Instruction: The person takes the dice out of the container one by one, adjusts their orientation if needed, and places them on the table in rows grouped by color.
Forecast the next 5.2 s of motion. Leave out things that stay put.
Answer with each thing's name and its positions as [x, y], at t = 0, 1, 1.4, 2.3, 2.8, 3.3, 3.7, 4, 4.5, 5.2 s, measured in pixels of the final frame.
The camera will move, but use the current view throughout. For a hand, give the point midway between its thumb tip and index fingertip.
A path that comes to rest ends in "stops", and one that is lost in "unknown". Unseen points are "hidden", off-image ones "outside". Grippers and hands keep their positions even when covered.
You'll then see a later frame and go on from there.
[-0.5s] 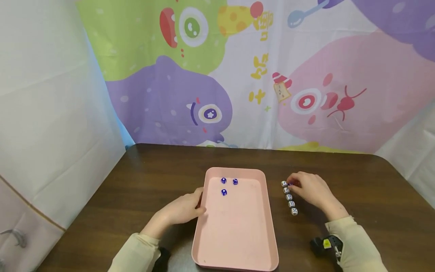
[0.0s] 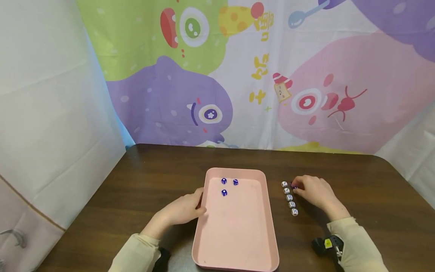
right hand: [288, 186] [288, 187] [284, 183] [254, 178] [243, 170] [230, 171] [228, 175] [230, 183] [232, 182] [233, 176]

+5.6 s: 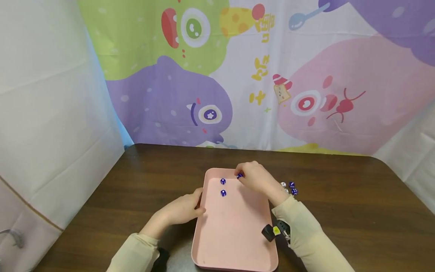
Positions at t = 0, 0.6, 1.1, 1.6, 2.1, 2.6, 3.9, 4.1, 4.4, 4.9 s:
blue die: [240, 175] [252, 175] [264, 177] [273, 181] [284, 184] [296, 192] [297, 197] stops
right hand: [234, 174] [245, 173] [257, 175] [267, 179] [279, 181] [290, 190] [290, 194] [290, 192] [286, 184] [268, 168]

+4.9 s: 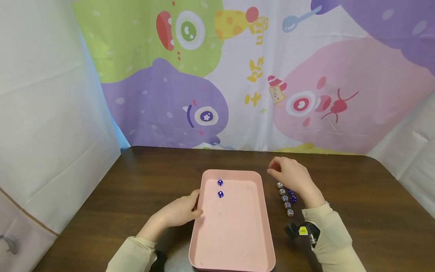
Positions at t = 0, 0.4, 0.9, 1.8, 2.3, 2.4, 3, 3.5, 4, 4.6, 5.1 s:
blue die: [220, 194] [220, 194] [220, 194] [221, 195] [222, 195] [221, 195] [224, 190] [234, 183] [248, 180] [266, 183] [279, 190]
right hand: [264, 168] [245, 165] [228, 168] [219, 190] [220, 190] [220, 190] [222, 189] [230, 181] [243, 179] [261, 181] [274, 188]

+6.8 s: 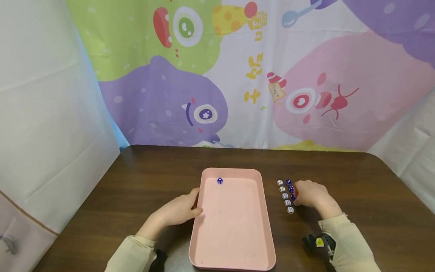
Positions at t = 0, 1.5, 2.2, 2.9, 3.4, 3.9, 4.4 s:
blue die: [220, 181] [220, 181] [220, 181] [221, 182] [222, 184] [230, 182] [239, 180]
right hand: [290, 197] [236, 168] [219, 174] [221, 183] [221, 185] [228, 182] [232, 181]

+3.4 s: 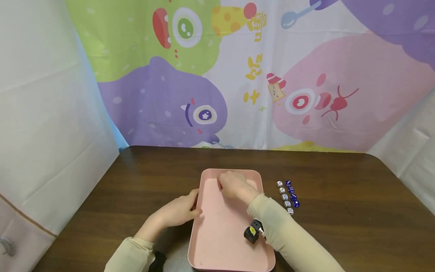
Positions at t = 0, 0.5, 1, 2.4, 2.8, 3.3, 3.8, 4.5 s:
blue die: [222, 185] [229, 183] [239, 181] [264, 188] [277, 190] [291, 196] [298, 206] hidden
right hand: [220, 186] [227, 183] [232, 182] [259, 188] [270, 190] [283, 197] [291, 205] unknown

